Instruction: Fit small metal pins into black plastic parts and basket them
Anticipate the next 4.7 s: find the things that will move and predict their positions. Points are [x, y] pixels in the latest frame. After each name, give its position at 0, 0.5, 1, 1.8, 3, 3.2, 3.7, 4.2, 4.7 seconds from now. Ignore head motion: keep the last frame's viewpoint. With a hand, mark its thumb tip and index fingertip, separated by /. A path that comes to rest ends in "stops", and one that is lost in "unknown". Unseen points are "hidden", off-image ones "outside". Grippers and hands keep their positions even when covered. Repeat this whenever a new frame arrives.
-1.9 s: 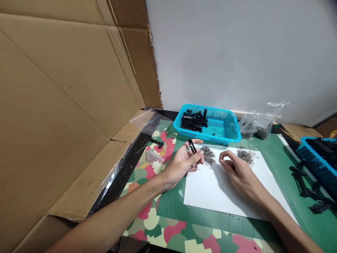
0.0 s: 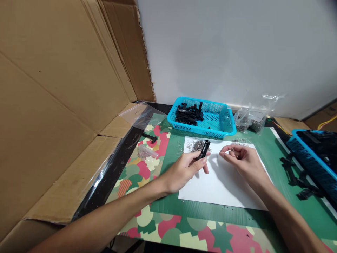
black plastic part: [204, 150] [205, 152] [206, 152] [207, 153] [211, 155] [211, 155] [211, 154] [210, 155] [212, 160]
small metal pin: [219, 153] [208, 163] [209, 163] [209, 162] [210, 165] [210, 164] hidden hidden hidden
left hand: [208, 158]/[209, 168] [211, 163]/[207, 162] [211, 164]/[204, 166] [211, 164]/[203, 166] [207, 160]/[216, 157] [207, 160]/[215, 161] [209, 160]/[218, 156] [208, 160]/[213, 164] [209, 163]/[214, 172]
right hand: [219, 152]/[220, 156] [211, 161]/[211, 164] [210, 162]/[211, 165] [211, 162]/[209, 165] [217, 166]/[213, 170] [218, 165]/[214, 170] [218, 169]/[212, 170] [216, 167]/[208, 166] [219, 165]/[213, 166]

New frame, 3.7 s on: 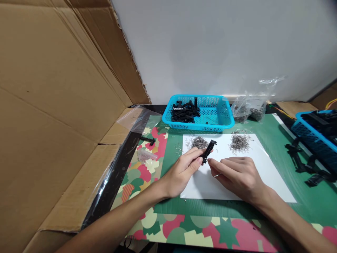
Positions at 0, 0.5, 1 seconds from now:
left hand: [206, 158]/[215, 152] [205, 158]/[211, 160] [206, 161]/[213, 169]

